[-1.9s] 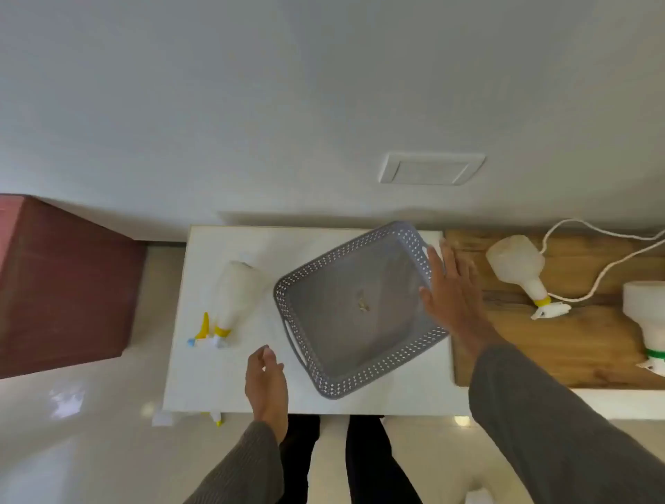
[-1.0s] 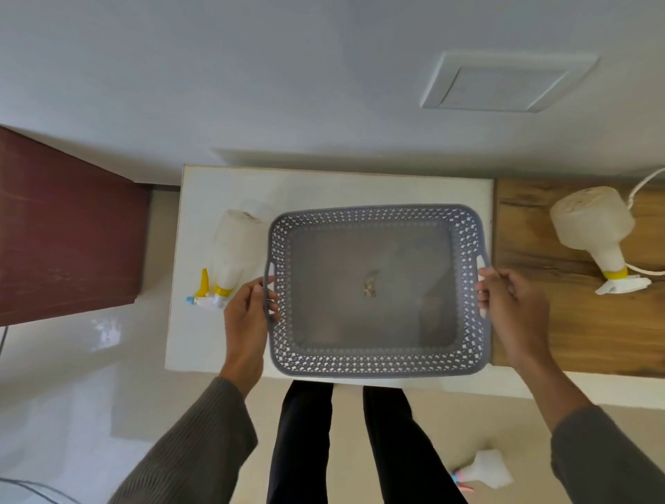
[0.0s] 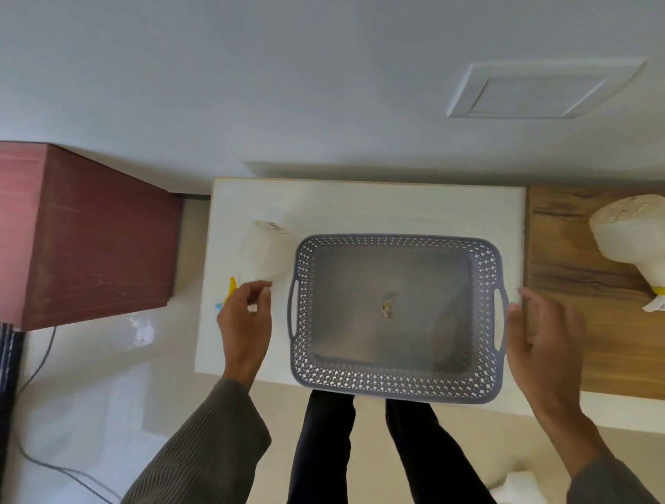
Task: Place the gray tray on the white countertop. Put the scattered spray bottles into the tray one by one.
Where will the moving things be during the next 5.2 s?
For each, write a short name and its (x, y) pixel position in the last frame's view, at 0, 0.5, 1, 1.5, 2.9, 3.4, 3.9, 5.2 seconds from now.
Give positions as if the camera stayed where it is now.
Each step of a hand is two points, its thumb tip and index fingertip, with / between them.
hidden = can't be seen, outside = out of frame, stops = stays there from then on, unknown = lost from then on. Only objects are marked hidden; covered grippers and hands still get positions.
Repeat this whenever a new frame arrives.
spray bottle with blue nozzle and yellow trigger: (260, 258) (260, 258) (69, 196) (262, 271) (322, 268) (330, 270) stops
spray bottle with white head and yellow collar: (636, 239) (636, 239) (636, 239) (636, 239) (636, 239) (636, 239) (636, 239) (417, 278)
left hand: (264, 289)/(269, 282) (292, 264)/(285, 218) (120, 227)/(76, 179) (280, 323)/(248, 265) (321, 287)/(312, 250) (419, 372)/(431, 347) (633, 262)/outside (424, 309)/(397, 260)
right hand: (513, 303)/(518, 293) (320, 321)/(332, 272) (236, 259)/(250, 248) (259, 248)/(275, 239) (308, 280)/(335, 253) (479, 320)/(526, 298) (624, 319)/outside (421, 285)/(432, 266)

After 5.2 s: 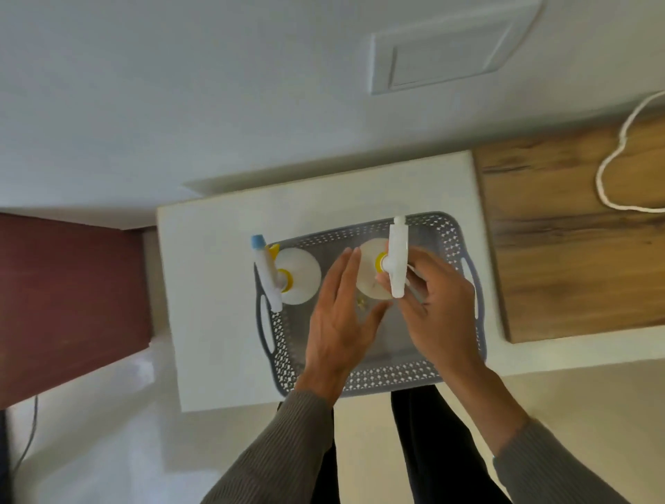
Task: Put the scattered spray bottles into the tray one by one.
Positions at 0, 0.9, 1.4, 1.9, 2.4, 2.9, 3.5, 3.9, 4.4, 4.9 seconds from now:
spray bottle with white head and yellow collar: (381, 265) (361, 264) stops
spray bottle with green collar and trigger: outside outside outside outside outside outside outside (504, 301) (435, 257) (428, 254)
left hand: (391, 296)/(355, 252) (364, 287)/(348, 249) (387, 331)/(348, 294) (650, 343)/(634, 274) outside outside outside (528, 341)/(489, 279) (447, 287)/(420, 246) (429, 279)/(415, 237)
right hand: (380, 274)/(386, 252) (355, 278)/(361, 253) (438, 300)/(461, 252) (644, 306)/outside outside outside outside (570, 298)/(558, 264) (450, 271)/(460, 241) (439, 267)/(450, 240)

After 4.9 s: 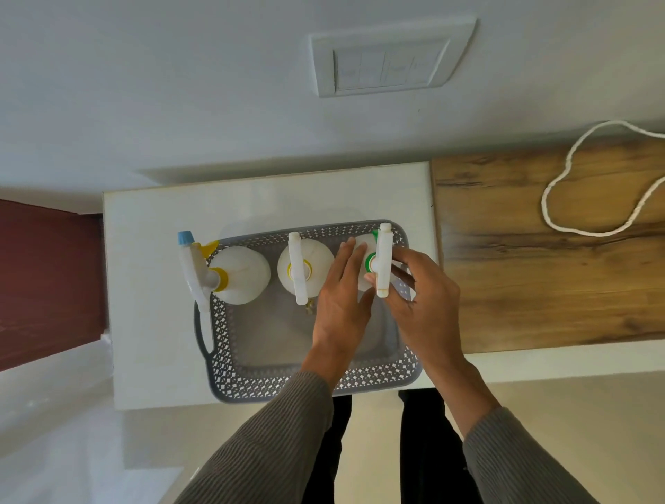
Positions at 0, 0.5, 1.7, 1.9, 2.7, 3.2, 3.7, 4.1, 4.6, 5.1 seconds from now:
spray bottle with blue head and pink collar: (478, 456) (478, 456) (478, 456) (478, 456) (519, 478) outside (262, 463) (234, 368) stops
left hand: (371, 287)/(360, 244) (386, 334)/(372, 291) (501, 465)/(530, 478) (484, 451)/(510, 475) (510, 498)/(517, 453) outside (282, 496)/(238, 429) (248, 388)/(217, 344) (246, 384)/(220, 340) (194, 457)/(168, 421)
right hand: (373, 277)/(386, 250) (422, 318)/(447, 290) (489, 480)/(504, 497) (474, 464)/(486, 479) outside outside outside/(265, 486) (219, 402)/(224, 374) (218, 391)/(227, 362) (229, 444)/(253, 411)

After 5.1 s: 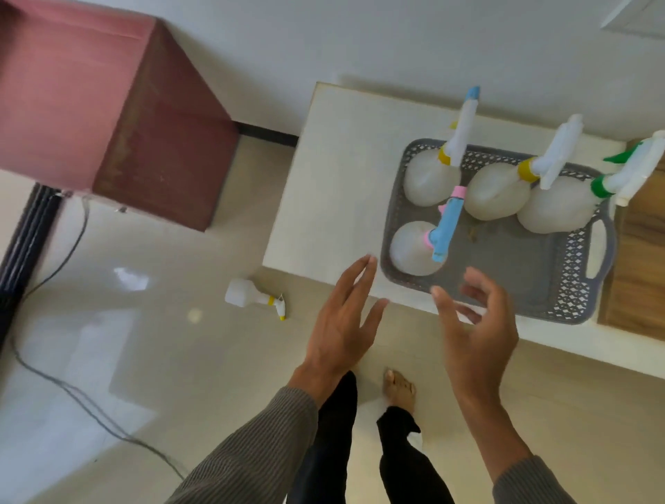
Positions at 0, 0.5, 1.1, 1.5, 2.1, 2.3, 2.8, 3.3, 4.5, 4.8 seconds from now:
spray bottle with yellow nozzle and collar: (250, 295) (250, 295) (250, 295) (250, 295) (249, 320) (246, 338) (273, 370) (497, 340) (480, 256) (479, 259)
left hand: (381, 299)/(370, 259) (225, 423)/(217, 399) (219, 314)/(211, 291) (244, 294)/(242, 271) (246, 330)/(240, 305) (238, 349)/(226, 332) (263, 413)/(237, 346) (532, 401)/(491, 312) (491, 275)/(478, 237) (494, 301)/(475, 257)
right hand: (439, 287)/(468, 269) (300, 381)/(306, 347) (217, 327)/(245, 297) (244, 311)/(265, 291) (255, 316)/(269, 301) (249, 326)/(267, 323) (243, 345)/(260, 341) (529, 353)/(551, 327) (506, 255)/(528, 236) (509, 284)/(553, 265)

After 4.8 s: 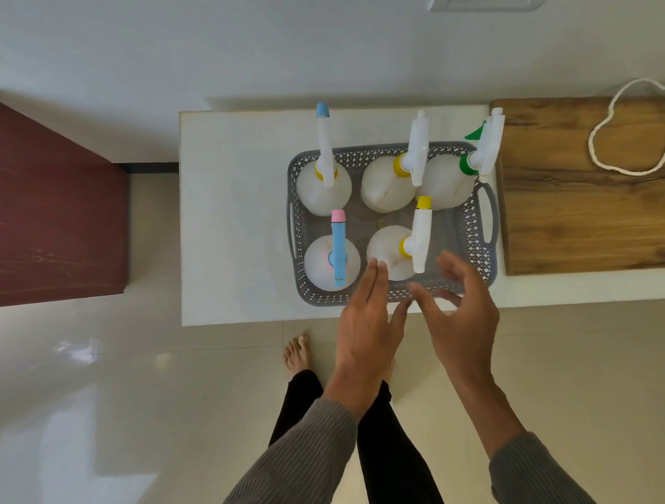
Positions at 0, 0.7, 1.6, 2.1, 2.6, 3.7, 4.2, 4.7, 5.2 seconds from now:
spray bottle with pink head and blue collar: hidden outside outside outside outside (488, 391) (477, 249) (457, 242) (456, 244)
left hand: (406, 300)/(380, 262) (224, 498)/(198, 476) outside outside outside (501, 441)/(470, 364) (482, 281)/(468, 236) (459, 273)/(448, 240) (458, 276)/(448, 238)
right hand: (413, 283)/(445, 253) (241, 473)/(243, 405) outside outside outside/(238, 500) (515, 400)/(515, 368) (499, 255)/(514, 231) (468, 248)/(480, 228) (465, 255)/(485, 230)

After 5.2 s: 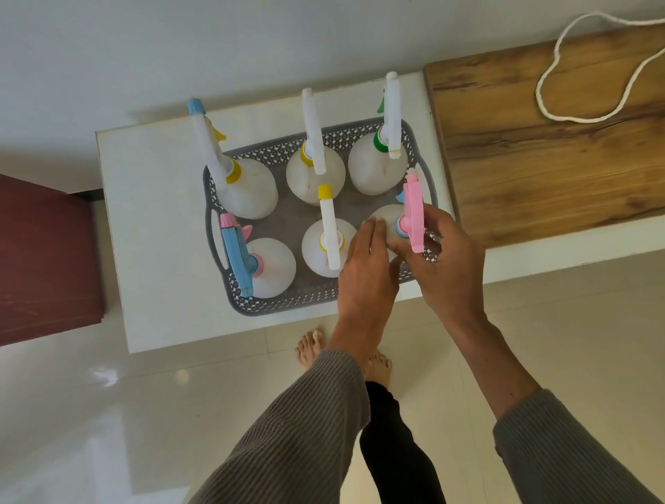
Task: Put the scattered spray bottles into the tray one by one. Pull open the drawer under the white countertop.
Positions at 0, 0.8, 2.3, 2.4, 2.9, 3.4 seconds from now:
white drawer: hidden (284, 343) (302, 358) (304, 363) (311, 394) (318, 420)
left hand: (396, 263)/(380, 223) (146, 392)/(109, 376) (299, 425)/(283, 381) (300, 432)/(281, 387) (309, 492)/(285, 442) outside/(297, 503)
right hand: (390, 240)/(410, 209) (321, 398)/(332, 348) (321, 419)/(340, 369) (321, 428)/(341, 376) (329, 487)/(351, 427) outside/(368, 493)

